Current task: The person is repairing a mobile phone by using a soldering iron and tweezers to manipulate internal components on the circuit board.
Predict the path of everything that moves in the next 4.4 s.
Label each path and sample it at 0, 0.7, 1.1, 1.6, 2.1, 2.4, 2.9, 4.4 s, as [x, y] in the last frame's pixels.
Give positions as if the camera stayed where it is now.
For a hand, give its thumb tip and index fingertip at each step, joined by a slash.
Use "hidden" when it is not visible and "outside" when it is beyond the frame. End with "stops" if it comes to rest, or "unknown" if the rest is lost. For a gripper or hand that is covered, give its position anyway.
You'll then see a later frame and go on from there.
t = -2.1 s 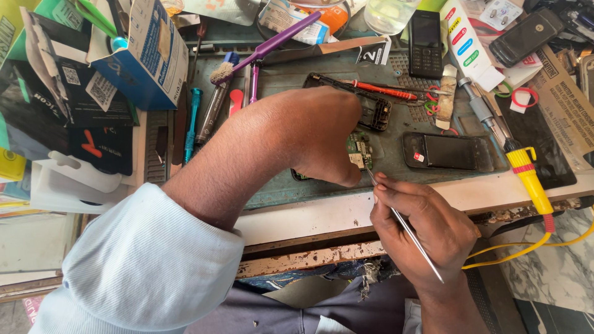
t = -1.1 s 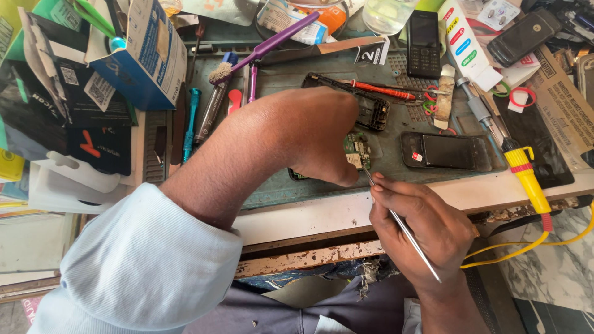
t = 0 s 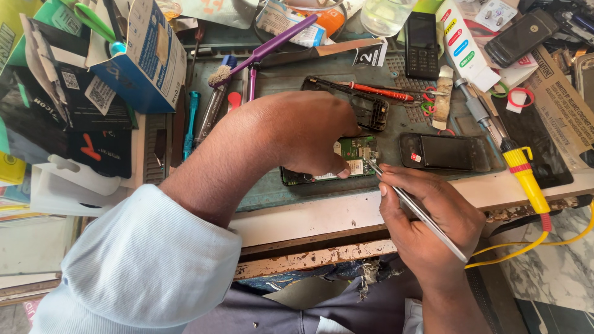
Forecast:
metal tweezers: [417, 211] [410, 212] [406, 210] [402, 208] [400, 211] [399, 214] [432, 207] [490, 122]
left hand: [342, 174]/[336, 149] [342, 179]/[342, 146] [342, 178]/[344, 145] [342, 178]/[343, 147] [342, 179]/[342, 147] [340, 177]/[341, 145] [342, 177]/[348, 139] [344, 175]/[352, 136]
right hand: [385, 185]/[391, 175] [381, 184]/[386, 173] [378, 184]/[381, 170] [376, 185]/[380, 171] [376, 186]/[379, 171] [375, 187]/[378, 172] [401, 187]/[405, 171] [486, 132]/[498, 119]

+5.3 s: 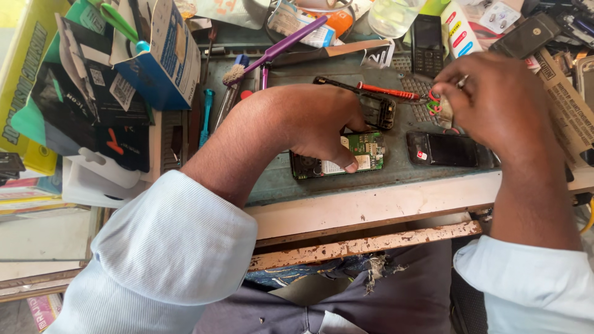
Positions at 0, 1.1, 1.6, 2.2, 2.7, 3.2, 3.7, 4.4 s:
double-ended metal spudger: [382, 87] [436, 209] [424, 207] [429, 207] [457, 186] [467, 171] [461, 174] [447, 205]
opened phone with green circuit board: [342, 155] [339, 160] [339, 161] [338, 160] [339, 160] [330, 159] [332, 160] [326, 150]
left hand: [349, 173]/[362, 130] [348, 179]/[353, 140] [350, 178]/[352, 142] [348, 179]/[356, 138] [347, 158]/[358, 136] [328, 166]/[331, 142] [293, 182]/[299, 131] [294, 132]/[321, 115]
right hand: [437, 86]/[446, 79] [394, 176]/[397, 157] [385, 170]/[393, 154] [393, 170]/[399, 157] [421, 166]/[425, 153] [419, 163]/[419, 149] [413, 167]/[413, 156] [401, 181]/[404, 170]

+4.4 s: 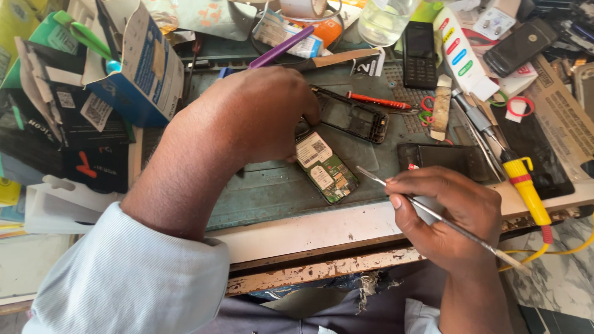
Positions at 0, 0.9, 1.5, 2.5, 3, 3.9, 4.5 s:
double-ended metal spudger: [442, 219] [434, 223] [428, 218] [423, 215] [429, 219] stops
left hand: [285, 143]/[312, 126] [294, 154]/[284, 120] [290, 147]/[282, 120] [290, 149]/[283, 120] [292, 152]/[281, 121] [292, 154]/[280, 123] [289, 148]/[279, 122]
right hand: [395, 193]/[397, 183] [389, 201]/[389, 190] [384, 200]/[384, 184] [381, 200]/[379, 183] [381, 198]/[379, 183] [382, 201]/[383, 192] [383, 202]/[382, 187]

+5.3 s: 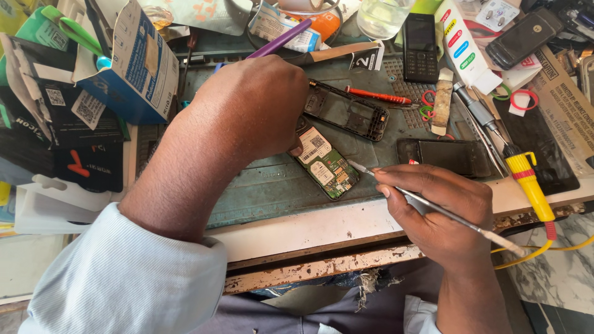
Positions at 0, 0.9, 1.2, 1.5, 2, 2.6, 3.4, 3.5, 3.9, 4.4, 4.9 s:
double-ended metal spudger: [435, 207] [438, 209] [439, 206] [441, 210] [423, 210] [419, 209] [432, 214] [431, 214] [422, 213] [417, 210] [404, 206]
right hand: [386, 189]/[384, 171] [385, 187]/[387, 174] [386, 186]/[388, 173] [386, 187]/[388, 176] [381, 191]/[381, 176] [378, 190]/[376, 176] [382, 192]/[384, 176] [380, 192]/[384, 176] [380, 191]/[377, 175] [374, 190]/[373, 172] [370, 193]/[367, 165]

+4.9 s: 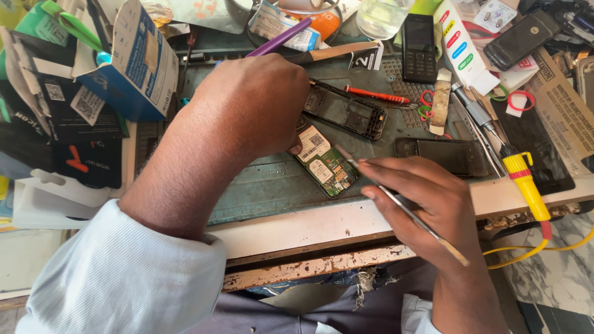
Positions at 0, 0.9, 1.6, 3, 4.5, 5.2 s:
double-ended metal spudger: [402, 205] [438, 208] [444, 214] [435, 213] [458, 170] [476, 139]
left hand: [287, 144]/[280, 114] [335, 110]/[312, 119] [297, 142]/[281, 114] [298, 147]/[279, 113] [322, 143]/[320, 107] [340, 130]/[311, 122]
right hand: [368, 192]/[365, 164] [405, 184]/[405, 168] [393, 192]/[395, 186] [388, 195]/[389, 184] [408, 166]/[414, 149] [443, 136]/[430, 138]

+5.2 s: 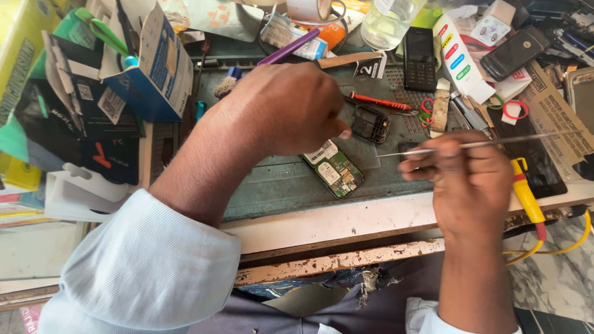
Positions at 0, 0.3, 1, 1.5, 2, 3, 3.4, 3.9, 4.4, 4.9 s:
double-ended metal spudger: [473, 145] [445, 126] [442, 130] [447, 130] [456, 135] [454, 137] [447, 142] [453, 136] [448, 134] [456, 128]
left hand: [344, 135]/[315, 126] [309, 167]/[285, 126] [309, 172]/[287, 122] [308, 173]/[286, 123] [308, 174]/[288, 121] [308, 173]/[287, 121] [309, 173]/[288, 124] [310, 171]/[287, 124] [310, 172]/[288, 124] [311, 172]/[293, 122]
right hand: [443, 142]/[430, 144] [413, 130]/[405, 139] [402, 138]/[398, 145] [401, 139]/[397, 147] [404, 143]/[403, 146] [397, 146]/[395, 149] [391, 149]/[391, 155] [396, 142]/[396, 146] [397, 142]/[395, 146] [401, 138]/[400, 140]

